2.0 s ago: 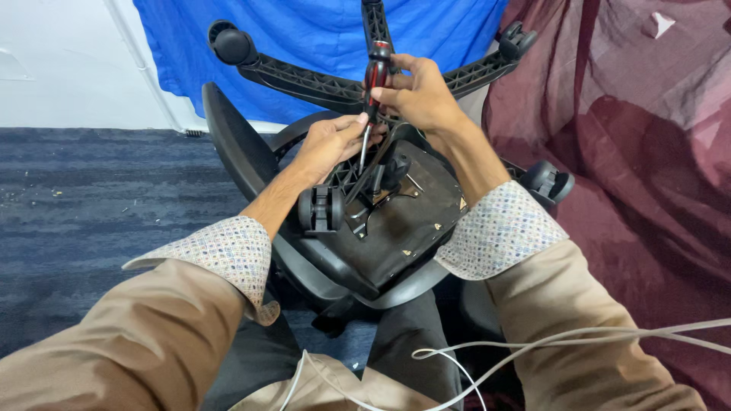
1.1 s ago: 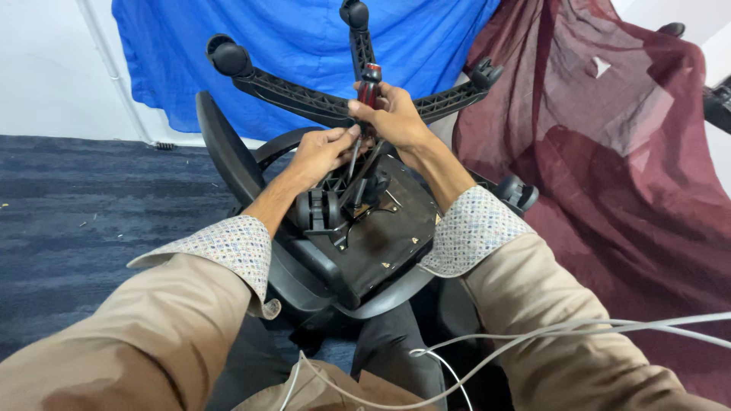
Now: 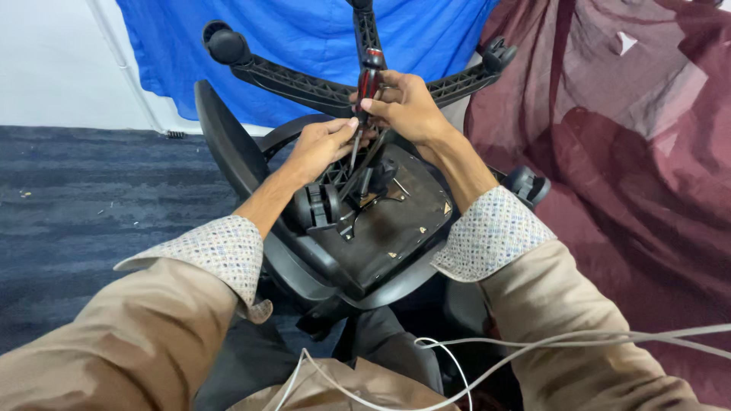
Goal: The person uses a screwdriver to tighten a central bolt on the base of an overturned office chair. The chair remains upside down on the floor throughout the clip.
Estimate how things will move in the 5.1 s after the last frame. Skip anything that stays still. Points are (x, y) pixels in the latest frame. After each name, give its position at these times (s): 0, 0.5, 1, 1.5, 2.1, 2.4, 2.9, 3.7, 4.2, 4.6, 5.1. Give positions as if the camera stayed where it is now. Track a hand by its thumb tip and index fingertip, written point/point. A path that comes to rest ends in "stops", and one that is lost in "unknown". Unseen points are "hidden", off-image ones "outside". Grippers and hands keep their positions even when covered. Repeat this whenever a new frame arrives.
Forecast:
red and black screwdriver: (363, 107) (369, 106) (363, 109) (356, 110) (363, 116) (367, 124) (378, 130) (377, 123) (369, 122) (373, 120) (377, 123)
left hand: (355, 120)/(369, 123) (359, 120)/(373, 125) (363, 138)/(367, 142) (362, 137)/(358, 135) (365, 139)/(367, 126) (375, 141)/(360, 133) (389, 147)/(377, 132) (380, 140)/(378, 127) (373, 138)/(368, 133) (378, 141)/(367, 132) (382, 146)/(369, 141)
right hand: (361, 100)/(361, 80) (365, 92)/(364, 78) (351, 96)/(356, 74) (335, 87)/(345, 53) (356, 95)/(358, 68) (356, 109)/(380, 85) (375, 108)/(399, 94) (373, 100)/(379, 81) (365, 97)/(371, 80) (359, 98)/(374, 87) (361, 113)/(384, 98)

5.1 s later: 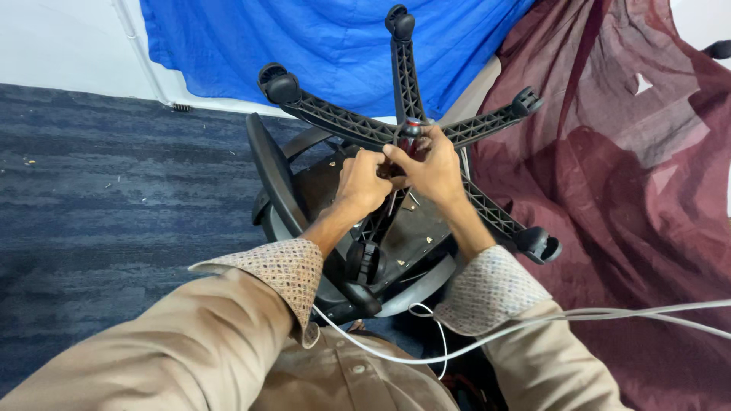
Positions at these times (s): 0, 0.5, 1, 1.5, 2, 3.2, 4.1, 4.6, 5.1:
red and black screwdriver: (402, 158) (403, 161) (404, 161) (418, 158) (441, 148) (409, 172) (415, 164) (408, 161) (411, 157)
left hand: (405, 180)/(391, 171) (407, 184)/(390, 176) (406, 182)/(397, 175) (419, 173)/(414, 163) (387, 228)/(390, 222) (416, 176)/(414, 171) (418, 176)/(415, 170) (419, 174)/(411, 160) (412, 175)/(401, 158)
right hand: (389, 150)/(411, 134) (393, 148)/(418, 139) (392, 145)/(419, 136) (421, 130)/(437, 113) (451, 115)/(468, 103) (416, 148)/(414, 126) (415, 140)/(418, 126) (412, 135)/(414, 120) (409, 123)/(411, 121)

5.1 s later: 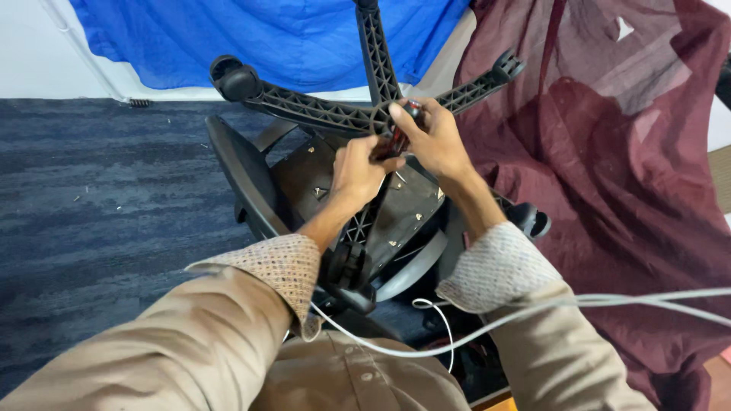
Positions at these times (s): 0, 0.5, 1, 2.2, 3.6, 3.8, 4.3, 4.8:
left hand: (401, 161)/(388, 144) (396, 154)/(380, 149) (398, 153)/(386, 144) (397, 159)/(390, 154) (398, 163)/(388, 152) (399, 171)/(398, 154) (392, 163)/(396, 158) (393, 171)/(397, 163)
right hand: (393, 108)/(395, 104) (386, 112)/(391, 110) (383, 114)/(390, 103) (402, 129)/(400, 109) (384, 131)/(403, 114) (394, 132)/(396, 122) (396, 136)/(396, 118) (393, 136)/(396, 107)

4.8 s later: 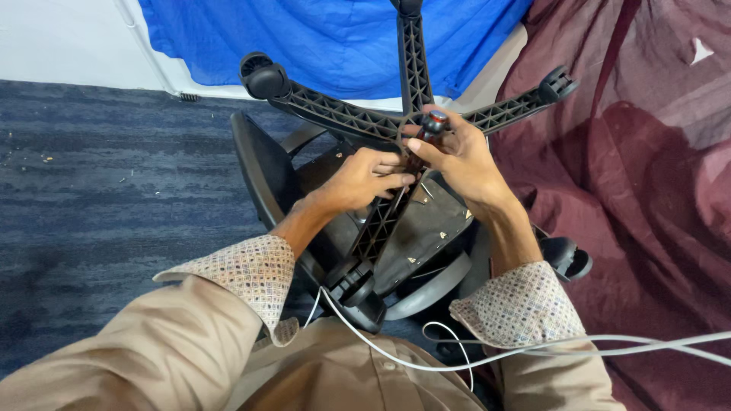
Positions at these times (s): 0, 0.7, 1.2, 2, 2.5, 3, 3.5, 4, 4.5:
red and black screwdriver: (416, 161) (417, 155) (416, 154) (417, 153) (414, 155) (412, 147) (414, 138) (418, 139) (418, 143)
black wheeled office chair: (383, 184) (383, 184) (383, 184) (383, 184) (381, 178) (371, 180) (365, 169) (361, 164) (359, 160)
left hand: (412, 179)/(418, 172) (424, 179)/(419, 162) (419, 176)/(419, 160) (402, 194)/(392, 162) (397, 205)/(389, 215) (395, 201)/(388, 212) (400, 186)/(390, 198) (403, 195)/(388, 199) (404, 195)/(383, 191)
right hand: (414, 144)/(421, 114) (414, 135)/(429, 116) (405, 138)/(411, 122) (399, 138)/(433, 126) (407, 127)/(421, 113) (407, 128)/(421, 105) (410, 120)/(433, 94) (412, 122)/(435, 99) (417, 125)/(439, 107)

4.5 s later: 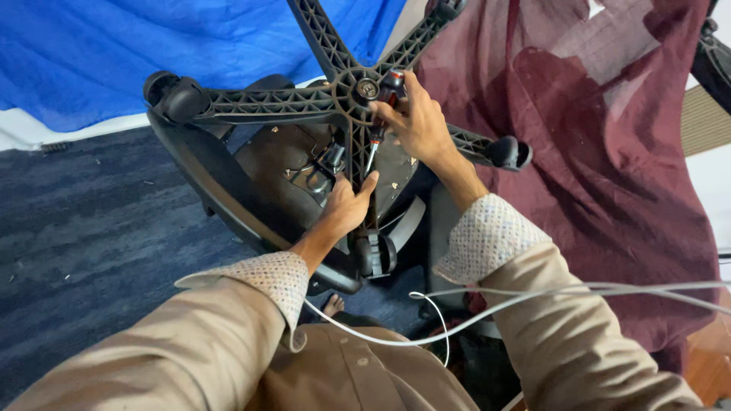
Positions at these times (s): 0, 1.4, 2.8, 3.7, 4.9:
black wheeled office chair: (324, 153) (332, 166) stops
left hand: (375, 175)/(351, 177) (380, 147)/(368, 133) (379, 156)/(361, 130) (381, 138)/(376, 122) (387, 153)/(375, 136)
right hand: (375, 105)/(391, 82) (361, 104)/(383, 86) (373, 104)/(391, 78) (374, 107)/(377, 73) (370, 114)/(394, 83)

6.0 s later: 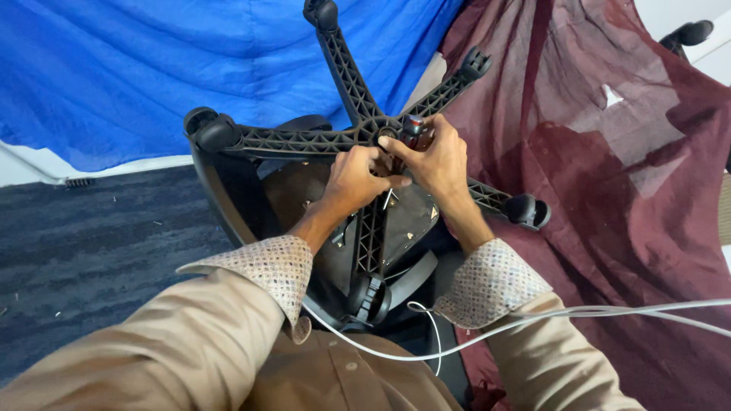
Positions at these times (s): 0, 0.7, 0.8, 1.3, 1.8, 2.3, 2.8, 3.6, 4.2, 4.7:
left hand: (402, 183)/(386, 172) (401, 179)/(402, 169) (398, 189)/(396, 178) (405, 186)/(396, 177) (398, 179)/(399, 165) (398, 183)/(399, 170) (395, 172)/(400, 168) (396, 171)/(394, 164) (393, 165)/(398, 155) (392, 164)/(399, 161)
right hand: (392, 143)/(420, 129) (400, 142)/(410, 115) (397, 150)/(410, 127) (396, 143)/(408, 121) (390, 141)/(399, 122) (392, 145)/(398, 127) (391, 144)/(396, 121) (387, 133)/(397, 120) stops

